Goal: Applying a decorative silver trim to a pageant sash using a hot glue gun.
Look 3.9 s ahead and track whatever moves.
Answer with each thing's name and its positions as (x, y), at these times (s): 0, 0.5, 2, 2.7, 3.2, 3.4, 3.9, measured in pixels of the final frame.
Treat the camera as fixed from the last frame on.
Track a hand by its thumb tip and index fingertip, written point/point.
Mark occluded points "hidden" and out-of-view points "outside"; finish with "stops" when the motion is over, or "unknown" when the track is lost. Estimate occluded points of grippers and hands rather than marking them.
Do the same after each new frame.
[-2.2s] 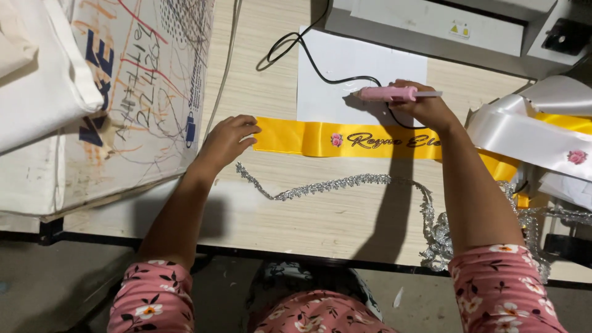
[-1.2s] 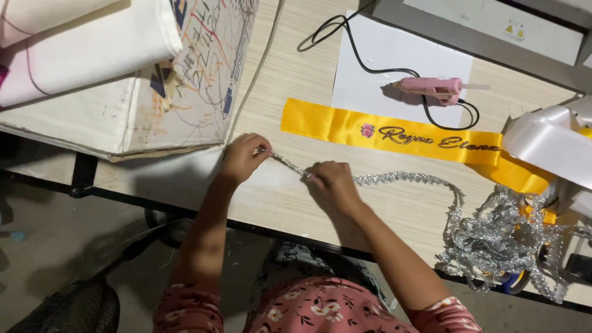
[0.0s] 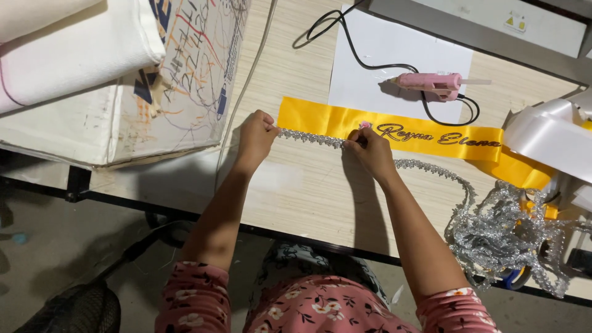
silver decorative trim: (337, 142) (336, 141) (336, 142) (334, 142) (326, 140) (330, 139) (324, 139)
left hand: (278, 129)/(270, 122) (280, 128)/(271, 121) (278, 130)/(291, 122) stops
right hand: (347, 143)/(356, 142) (345, 142)/(354, 142) (344, 142)/(352, 141) (345, 142)/(350, 140) (345, 145)/(340, 136) (343, 151)/(339, 137) (341, 154)/(330, 135)

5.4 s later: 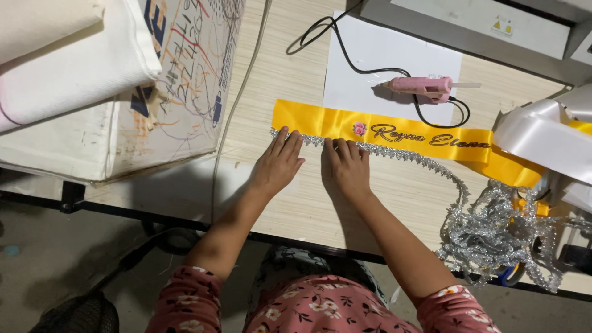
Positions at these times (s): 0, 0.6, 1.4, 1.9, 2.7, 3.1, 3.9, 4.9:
yellow satin sash with lettering: (397, 134) (397, 134) (397, 134) (397, 134) (397, 134) (394, 136) (382, 135) (373, 135)
silver decorative trim: (321, 142) (322, 141) (352, 146) (354, 148) (353, 147) (353, 145) (368, 152) (359, 153)
left hand: (304, 162)/(299, 138) (305, 160)/(298, 138) (308, 161)/(304, 136) (306, 162)/(303, 138) (302, 158)/(295, 136) (299, 156)/(292, 133) (290, 150)/(280, 127) (308, 157)/(307, 136)
right hand: (333, 159)/(329, 138) (335, 161)/(329, 138) (319, 163)/(319, 141) (313, 164)/(314, 143) (309, 161)/(309, 142) (306, 159)/(308, 138) (331, 165)/(332, 144) (428, 186)/(433, 182)

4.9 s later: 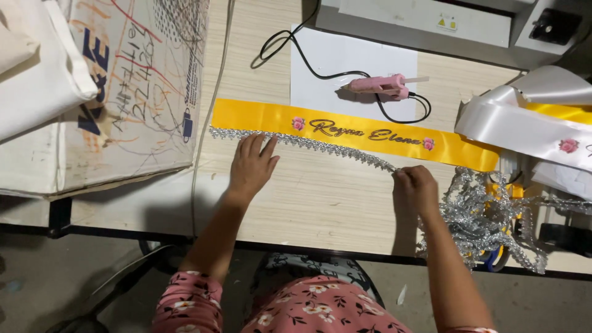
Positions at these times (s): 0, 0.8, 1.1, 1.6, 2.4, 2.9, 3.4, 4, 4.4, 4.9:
yellow satin sash with lettering: (339, 130) (333, 127) (333, 127) (333, 127) (333, 127) (333, 127) (333, 127) (333, 127) (334, 126) (329, 120)
silver decorative trim: (328, 148) (331, 144) (332, 143) (332, 144) (330, 144) (330, 142) (328, 143) (296, 186) (308, 173) (317, 176)
left hand: (278, 158)/(274, 137) (278, 158)/(271, 137) (282, 157)/(276, 136) (283, 156)/(280, 136) (284, 157)/(280, 135) (284, 156)/(280, 135) (290, 148)/(279, 138) (264, 160)/(267, 156) (299, 153)/(274, 141) (283, 148)/(285, 138)
right hand: (402, 173)/(406, 168) (413, 152)/(411, 147) (420, 156)/(414, 147) (412, 154)/(413, 150) (408, 152)/(412, 149) (407, 153)/(410, 148) (376, 179)/(373, 175) (319, 169)/(314, 154) (313, 159)/(308, 139) (381, 112)/(402, 102)

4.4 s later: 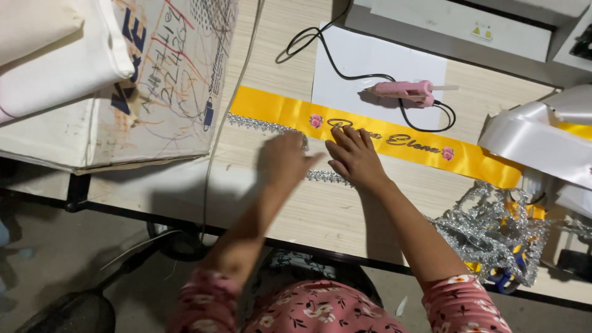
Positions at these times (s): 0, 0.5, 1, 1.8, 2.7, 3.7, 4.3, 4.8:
pink hot glue gun: (405, 91) (405, 91) (388, 86) (407, 87) (355, 118) (324, 121) (317, 117) (314, 116)
left hand: (318, 156)/(294, 141) (303, 150)/(306, 140) (294, 136)/(299, 131) (294, 127)/(293, 124) (289, 127)/(289, 125) (277, 123)/(281, 118) stops
right hand: (331, 163)/(328, 142) (404, 121)/(428, 112) (411, 92)/(411, 81) (421, 101)/(427, 92) (355, 131)/(351, 129) (327, 131)/(327, 129) (321, 130)/(326, 129) (317, 127)/(323, 126)

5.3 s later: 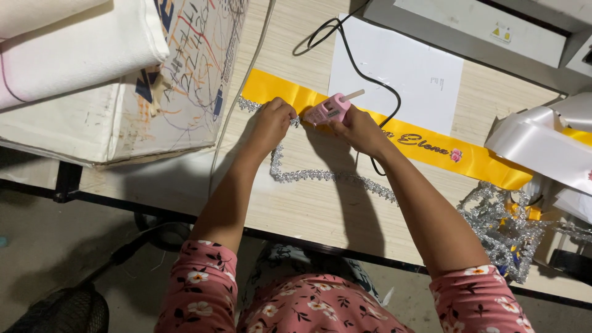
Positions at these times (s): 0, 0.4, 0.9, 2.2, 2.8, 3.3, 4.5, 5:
pink hot glue gun: (329, 110) (335, 112) (343, 116) (375, 129) (384, 132) (390, 136) (485, 105) (475, 96)
silver decorative trim: (328, 176) (329, 175) (329, 175) (332, 176) (335, 176) (336, 177) stops
right hand: (331, 123)/(337, 119) (337, 125)/(342, 120) (346, 130)/(353, 126) (377, 142)/(380, 140) (385, 146)/(390, 146) (393, 149)/(397, 146) (474, 121)/(483, 108) (499, 130)/(502, 121)

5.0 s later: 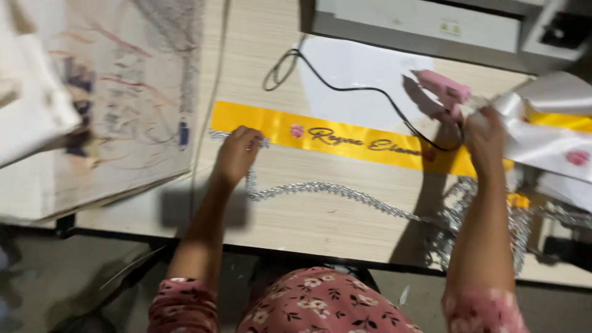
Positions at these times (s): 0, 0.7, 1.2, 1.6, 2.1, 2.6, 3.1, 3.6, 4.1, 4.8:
silver decorative trim: (313, 187) (322, 186) (338, 188) (296, 158) (299, 152) (309, 153) (315, 151) stops
left hand: (258, 142)/(259, 137) (253, 140)/(258, 140) (253, 150)/(257, 137) (253, 149)/(256, 136) (253, 149)/(256, 135) (252, 148)/(256, 135) (251, 148)/(255, 135) (250, 148)/(255, 135) (251, 148)/(255, 135) (266, 154)/(267, 137)
right hand: (469, 120)/(474, 109) (267, 151)/(265, 156) (286, 152)/(286, 155) (304, 162)/(307, 158) (314, 162)/(310, 160) (331, 163)/(334, 162) (338, 155)/(343, 157) (336, 153)/(344, 158) stops

